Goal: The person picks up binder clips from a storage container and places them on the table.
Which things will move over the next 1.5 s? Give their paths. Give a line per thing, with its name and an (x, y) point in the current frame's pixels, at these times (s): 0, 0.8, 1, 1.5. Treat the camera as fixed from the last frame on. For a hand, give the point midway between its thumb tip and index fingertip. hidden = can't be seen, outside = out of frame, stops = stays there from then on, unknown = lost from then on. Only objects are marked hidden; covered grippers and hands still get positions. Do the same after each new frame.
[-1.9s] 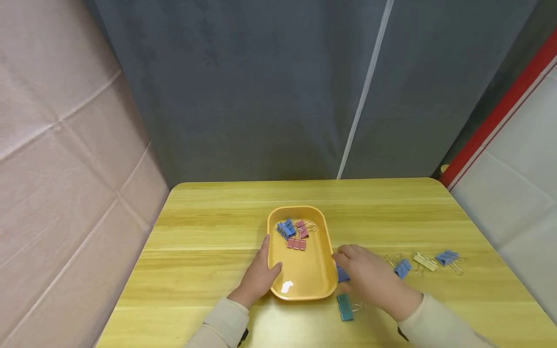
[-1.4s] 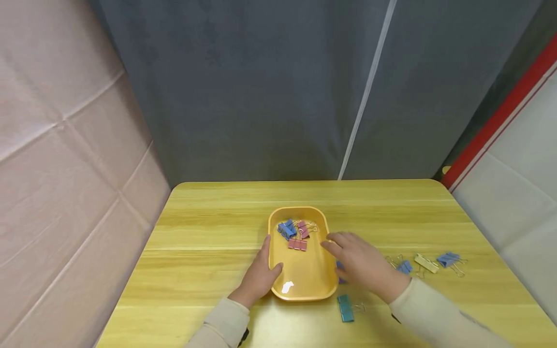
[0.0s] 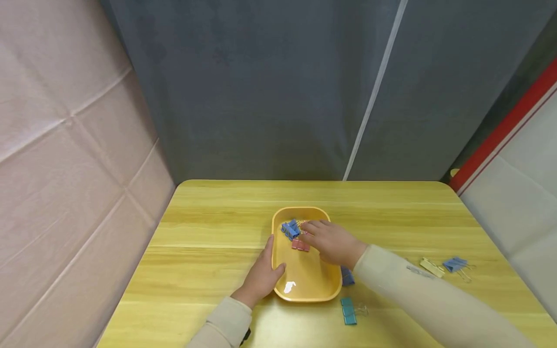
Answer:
right hand: (311, 245) (303, 247) stops

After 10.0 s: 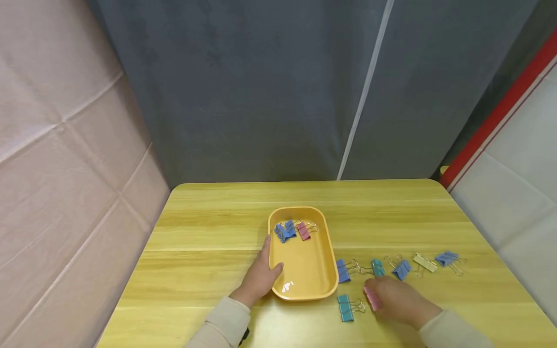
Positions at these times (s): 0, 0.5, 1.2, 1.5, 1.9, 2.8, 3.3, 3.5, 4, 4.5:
right hand: (376, 306) (380, 308) (380, 306) (380, 306) (379, 305) (370, 286) (356, 267) (346, 259) (321, 245) (303, 237)

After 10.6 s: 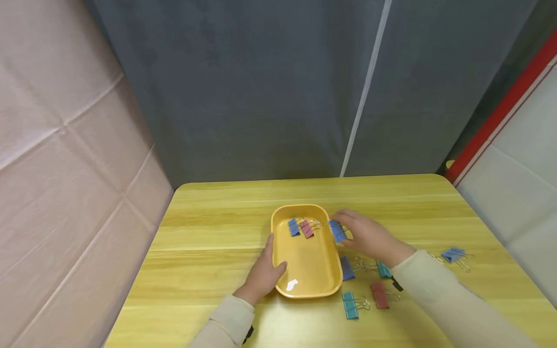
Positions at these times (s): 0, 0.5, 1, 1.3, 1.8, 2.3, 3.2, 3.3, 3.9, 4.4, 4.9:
blue binder clip: (337, 231) (361, 233) (382, 238) (390, 244) (400, 258) (405, 272) (411, 288) stops
right hand: (337, 232) (362, 235) (383, 241) (390, 247) (402, 262) (409, 276) (414, 289) (413, 290) (413, 294) stops

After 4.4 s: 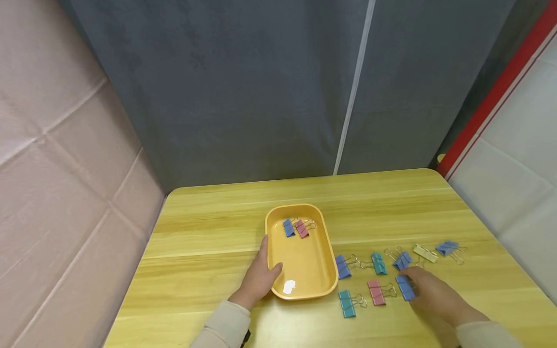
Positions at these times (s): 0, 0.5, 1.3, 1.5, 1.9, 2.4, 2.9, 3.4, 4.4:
right hand: (409, 291) (408, 292) (409, 286) (406, 281) (391, 264) (363, 244) (340, 233) (316, 228) (300, 224)

